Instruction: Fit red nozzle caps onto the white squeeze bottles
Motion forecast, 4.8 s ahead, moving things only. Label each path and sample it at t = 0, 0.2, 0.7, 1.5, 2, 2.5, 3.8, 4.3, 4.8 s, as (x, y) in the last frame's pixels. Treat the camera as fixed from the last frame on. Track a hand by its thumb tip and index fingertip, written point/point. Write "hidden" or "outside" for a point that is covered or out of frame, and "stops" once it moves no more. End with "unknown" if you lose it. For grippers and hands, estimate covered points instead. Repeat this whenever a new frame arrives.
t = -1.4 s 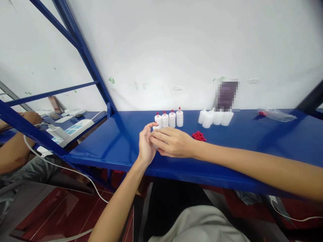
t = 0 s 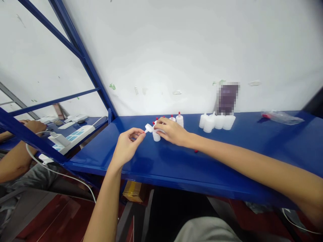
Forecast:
white nozzle lid with red tip: (148, 128) (146, 121) (148, 118) (155, 128) stops
white squeeze bottle: (229, 122) (229, 122) (229, 122) (229, 122) (229, 122) (233, 131) (180, 156) (181, 156) (176, 155)
left hand: (146, 135)/(145, 135) (145, 127)/(143, 127) (145, 116)/(142, 115) (154, 120)/(157, 118) (152, 121)/(150, 114) (181, 149)/(186, 150) (183, 149)/(186, 158) (187, 150)/(190, 151) (178, 146)/(177, 156)
right hand: (157, 132)/(154, 131) (157, 133)/(155, 133) (156, 131)/(157, 132) (208, 125)/(204, 127) (235, 113)/(231, 107) (233, 124)/(234, 124) (206, 146)/(203, 144) (198, 151)/(195, 152) (186, 146)/(182, 147)

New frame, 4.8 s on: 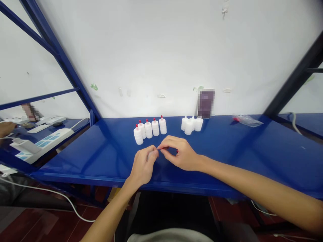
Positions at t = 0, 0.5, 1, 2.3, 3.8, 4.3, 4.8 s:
white squeeze bottle: (155, 159) (152, 158) (147, 157) (155, 164) (152, 160) (151, 158) (150, 157)
red nozzle cap: (159, 149) hidden hidden hidden (150, 139) stops
left hand: (157, 150)/(156, 160) (160, 151)/(158, 162) (155, 151)/(150, 164) (154, 158)/(158, 167) (154, 149)/(158, 161) (152, 148)/(157, 159) (150, 147)/(155, 158)
right hand: (164, 151)/(160, 152) (160, 160)/(154, 151) (153, 157)/(156, 158) (155, 139)/(156, 139) (165, 150)/(160, 145) (158, 155)/(159, 156) (164, 154)/(162, 155)

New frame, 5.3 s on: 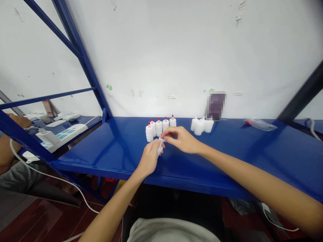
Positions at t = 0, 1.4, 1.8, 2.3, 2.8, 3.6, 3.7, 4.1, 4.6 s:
white squeeze bottle: (160, 147) (156, 151) (156, 152) (158, 153) (160, 153) (161, 154) (161, 154) hidden hidden
red nozzle cap: hidden hidden hidden hidden (176, 142) (173, 134) (173, 134) hidden hidden
left hand: (159, 140)/(164, 149) (155, 142)/(160, 150) (156, 142)/(161, 149) (158, 143)/(162, 151) (161, 142)/(164, 152) (161, 143)/(165, 153) (161, 143)/(165, 153) (160, 144)/(161, 157) (160, 146)/(163, 146)
right hand: (165, 140)/(161, 141) (163, 133)/(161, 132) (167, 133)/(165, 132) (188, 140)/(188, 142) (183, 141)/(183, 142) (179, 139)/(177, 139) (179, 138)/(176, 138) (163, 150)/(159, 143) (160, 152)/(155, 145)

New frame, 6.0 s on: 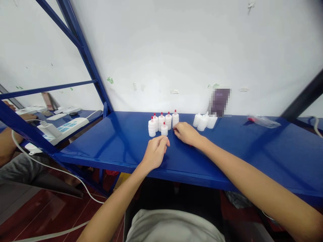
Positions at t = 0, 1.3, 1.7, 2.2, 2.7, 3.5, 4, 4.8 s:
red nozzle cap: hidden hidden hidden hidden hidden hidden (184, 135) (167, 133)
left hand: (166, 138)/(169, 148) (161, 141)/(164, 139) (160, 139)/(165, 137) (160, 140)/(160, 134) (169, 141)/(173, 140) (167, 136)/(171, 146) (166, 139)/(168, 145) (171, 143)/(170, 143)
right hand: (176, 131)/(175, 133) (166, 146)/(162, 140) (164, 145)/(162, 135) (161, 147)/(159, 138) (165, 118)/(163, 118) (185, 133)/(186, 135) (185, 129)/(181, 128) (168, 136)/(168, 134)

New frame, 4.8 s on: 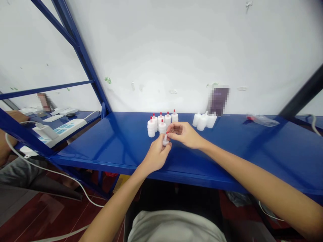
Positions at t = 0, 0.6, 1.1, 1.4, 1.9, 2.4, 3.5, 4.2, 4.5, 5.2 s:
white squeeze bottle: (166, 141) (164, 139) (167, 140) (165, 139) (164, 116) (161, 126) stops
white squeeze bottle: hidden hidden hidden hidden hidden hidden (204, 119) (204, 119) (200, 121) (196, 124)
red nozzle cap: (167, 133) (164, 134) (166, 135) (166, 125) (165, 109) hidden (160, 117) stops
left hand: (171, 143)/(170, 144) (171, 139)/(170, 140) (173, 139)/(172, 146) (169, 136)/(171, 142) (170, 138)/(173, 144) (171, 140)/(174, 145) (175, 146)/(176, 140) (169, 138)/(169, 147) (169, 139)/(168, 148) (173, 146)/(174, 151)
right hand: (168, 136)/(168, 134) (172, 146)/(165, 137) (166, 143)/(168, 141) (168, 140)/(161, 136) (167, 118)/(162, 115) (164, 125)/(160, 123) (184, 135)/(185, 136) (172, 141)/(173, 142) (179, 130)/(180, 129) (196, 117)/(199, 120)

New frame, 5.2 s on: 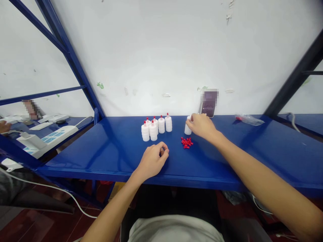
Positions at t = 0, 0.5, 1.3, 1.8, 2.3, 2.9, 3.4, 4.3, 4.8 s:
white squeeze bottle: (188, 126) (165, 142) (162, 147) stops
left hand: (168, 150)/(168, 154) (157, 138)/(159, 144) (160, 137)/(162, 135) (158, 135)/(160, 136) (158, 140)/(161, 134) (166, 148)/(164, 143) (165, 147)/(164, 146) (169, 148)/(164, 148) (169, 148)/(164, 148)
right hand: (188, 119)/(192, 122) (167, 141)/(163, 135) (171, 135)/(164, 130) (163, 138)/(156, 135) (165, 136)/(158, 134) (163, 145)/(161, 139) (162, 147)/(161, 137) (170, 134)/(167, 131) (178, 135)/(187, 139)

